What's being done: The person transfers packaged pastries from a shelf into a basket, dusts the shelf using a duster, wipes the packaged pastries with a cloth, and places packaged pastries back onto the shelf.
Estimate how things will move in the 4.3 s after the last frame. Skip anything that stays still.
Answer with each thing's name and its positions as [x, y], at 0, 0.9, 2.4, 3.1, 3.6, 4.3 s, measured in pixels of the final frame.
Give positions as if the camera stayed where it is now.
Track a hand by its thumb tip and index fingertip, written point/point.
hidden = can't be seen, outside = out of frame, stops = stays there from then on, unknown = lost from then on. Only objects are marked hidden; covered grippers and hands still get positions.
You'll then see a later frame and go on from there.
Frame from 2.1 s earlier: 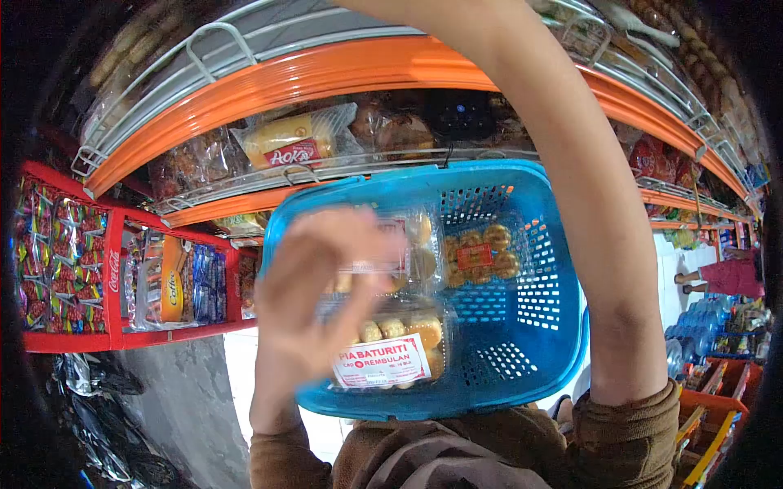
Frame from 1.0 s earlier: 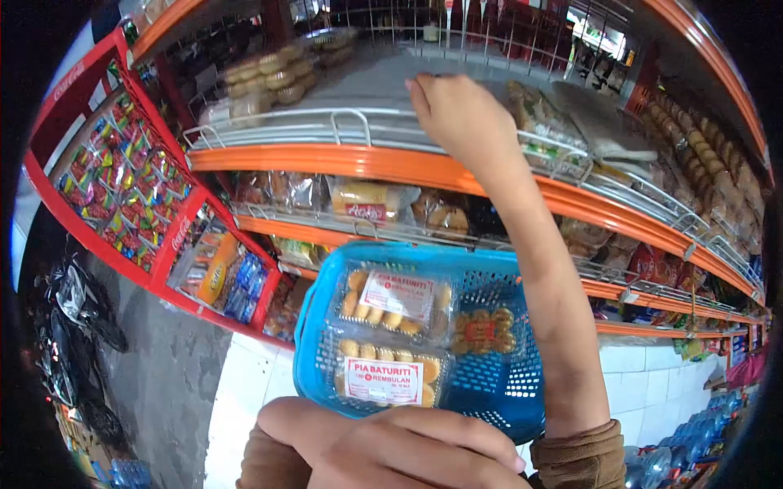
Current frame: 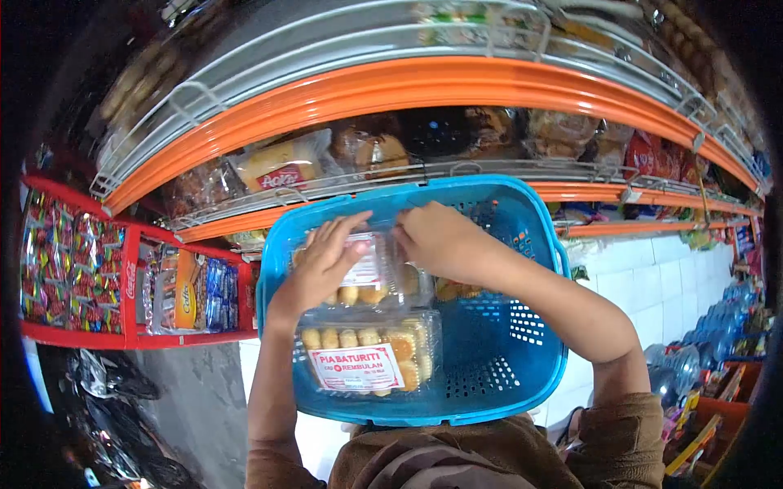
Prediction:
clear Pia Baturiti pastry box: [365, 267] [377, 270] [344, 276] [336, 281] [353, 270] [353, 270]
clear Pia Baturiti pastry box: [365, 356] [365, 356] [365, 356] [365, 356] [389, 364] [361, 369]
left hand: [364, 247]/[368, 217] [366, 240]/[370, 234] [347, 229]/[350, 221] [341, 225]/[343, 215] [448, 347]/[440, 320] [407, 345]/[388, 318]
right hand: [395, 236]/[409, 237] [417, 250]/[414, 244] [380, 233]/[414, 233] [374, 228]/[392, 226] [445, 217]/[441, 209] [418, 342]/[441, 341]

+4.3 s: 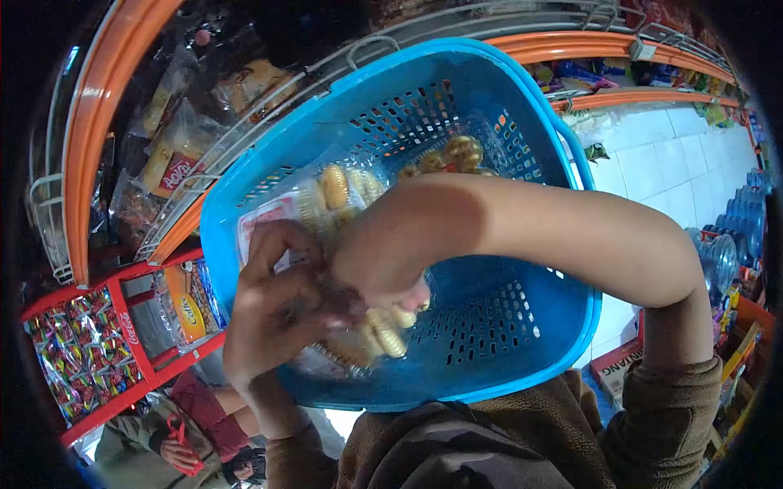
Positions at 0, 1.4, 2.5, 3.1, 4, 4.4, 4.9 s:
clear Pia Baturiti pastry box: [343, 342] [346, 339] [330, 309] [342, 293] [340, 300] [346, 326] [330, 337]
left hand: [351, 331]/[313, 303] [356, 348]/[350, 322] [409, 347]/[389, 316] [416, 335]/[396, 299] [414, 339]/[396, 305] [350, 374]/[356, 341] [317, 387]/[341, 358]
right hand: [380, 311]/[416, 298] [425, 287]/[421, 287] [420, 292]/[415, 273] [440, 257]/[444, 245] [438, 239]/[430, 239] [408, 274]/[418, 272] [378, 335]/[404, 304]

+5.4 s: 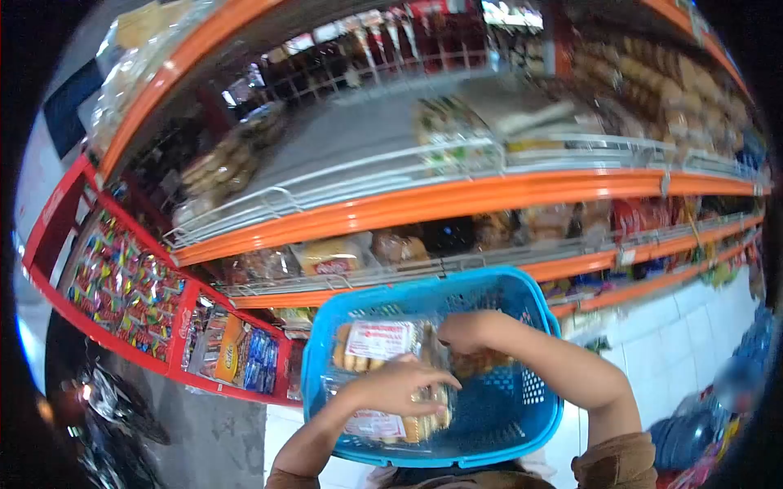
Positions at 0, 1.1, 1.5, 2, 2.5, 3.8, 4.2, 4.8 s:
clear Pia Baturiti pastry box: [260, 119] [260, 119] [260, 119] [260, 119] [260, 119] [260, 119] [260, 119] [282, 116]
left hand: [441, 411]/[456, 386] [415, 368]/[413, 353] [443, 398]/[442, 387] [440, 397]/[438, 390] [443, 393]/[440, 378] [423, 399]/[420, 381] [331, 369]/[327, 351] [330, 374]/[317, 336]
right hand: [451, 360]/[451, 345] [452, 344]/[453, 341] [452, 329]/[458, 326] [441, 346]/[458, 339] [442, 348]/[454, 341] [429, 330]/[425, 322] [203, 145]/[216, 153] [274, 110]/[275, 119]

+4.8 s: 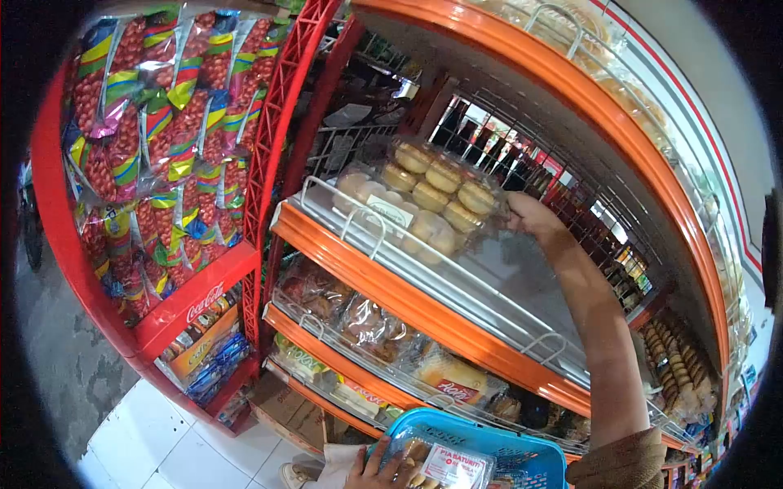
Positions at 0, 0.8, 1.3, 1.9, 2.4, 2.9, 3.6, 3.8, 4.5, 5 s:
clear Pia Baturiti pastry box: [492, 202] [636, 291] outside [553, 484] [492, 463] [461, 477] [454, 472] stops
clear Pia Baturiti pastry box: hidden hidden hidden hidden hidden hidden [471, 218] [474, 215] [550, 244] [628, 371]
left hand: outside/[419, 453] outside/[420, 479] [418, 481]/[419, 472] [415, 480]/[415, 470] [416, 477]/[415, 464] outside/[430, 466] [414, 487]/[424, 461] [404, 484]/[417, 458] [434, 487]/[429, 465] [422, 478]/[424, 466]
right hand: [495, 191]/[487, 197] [673, 326]/[665, 315] [604, 483]/outside [591, 483]/outside [547, 475]/[536, 484] outside/[557, 469] [484, 222]/[476, 228] [486, 208]/[481, 219] [591, 232]/[579, 230] [662, 390]/[651, 383]

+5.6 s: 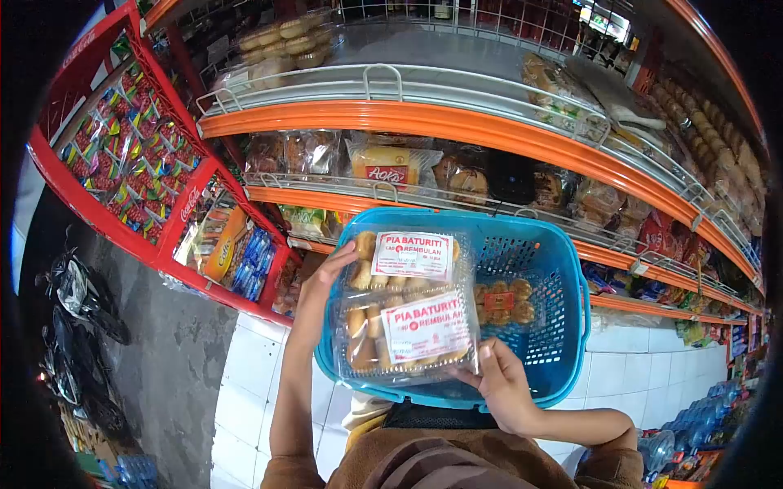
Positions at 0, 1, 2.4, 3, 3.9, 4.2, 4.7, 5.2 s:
clear Pia Baturiti pastry box: [407, 333] [404, 348] stops
clear box of round pastries with orange label: [281, 33] [285, 30] [602, 271] [510, 287] [507, 294] stops
clear box of round pastries with orange label: [289, 50] [289, 50] [289, 50] [304, 44] [343, 11] [591, 180] [567, 315] [512, 343]
left hand: [326, 268]/[356, 257] [252, 30]/[249, 42] [420, 177]/[446, 232] [294, 47]/[292, 15] outside [563, 142]/[586, 138] [492, 360]/[495, 352] [332, 99]/[321, 89]
right hand: [485, 349]/[469, 356] [491, 320]/[486, 326] [647, 268]/[644, 249] [525, 279]/[546, 248] [542, 260]/[549, 242] [684, 267]/[554, 202] [607, 306]/[587, 281] [528, 342]/[528, 317]

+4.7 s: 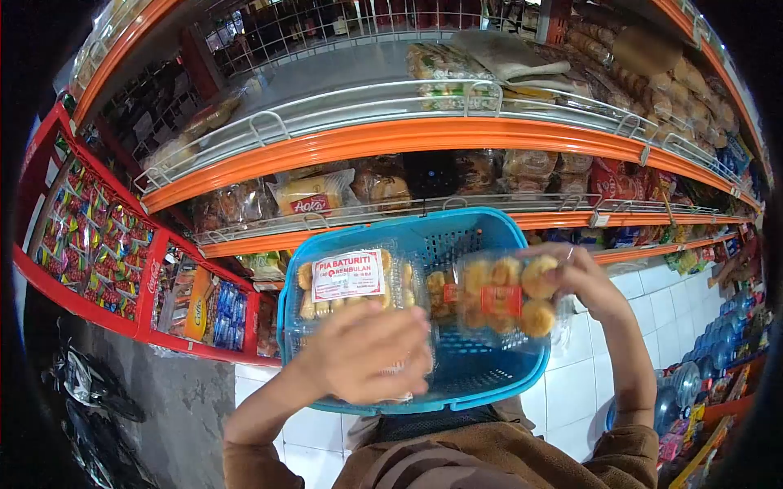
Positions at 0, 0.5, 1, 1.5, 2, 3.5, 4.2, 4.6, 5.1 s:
clear box of round pastries with orange label: [507, 297] [468, 335] [463, 343] stops
clear box of round pastries with orange label: [214, 116] [214, 116] [220, 105] [239, 73] [360, 106] [457, 279] stops
wrapped roll of pale pastries: [171, 156] [171, 156] [171, 156] [171, 156] [171, 156] [164, 122] [484, 327] [474, 321] [474, 321]
folded grey-green cloth: [514, 55] [514, 55] [514, 55] [514, 55] [514, 55] [514, 55] [507, 50] [513, 71] [367, 211]
left hand: [416, 364]/[413, 357] [215, 165]/[205, 160] [225, 116]/[228, 107] [223, 67]/[216, 59] [337, 207]/[333, 192] [115, 126]/[118, 120] [512, 294]/[507, 295] [422, 189]/[484, 190] [348, 190]/[353, 182]
right hand: [548, 276]/[524, 255] [483, 330]/[481, 305] [477, 321]/[489, 312] [432, 253]/[432, 244] [429, 100]/[348, 112] [502, 276]/[505, 226] [541, 71]/[545, 54] [554, 127]/[557, 109] [624, 233]/[624, 215]

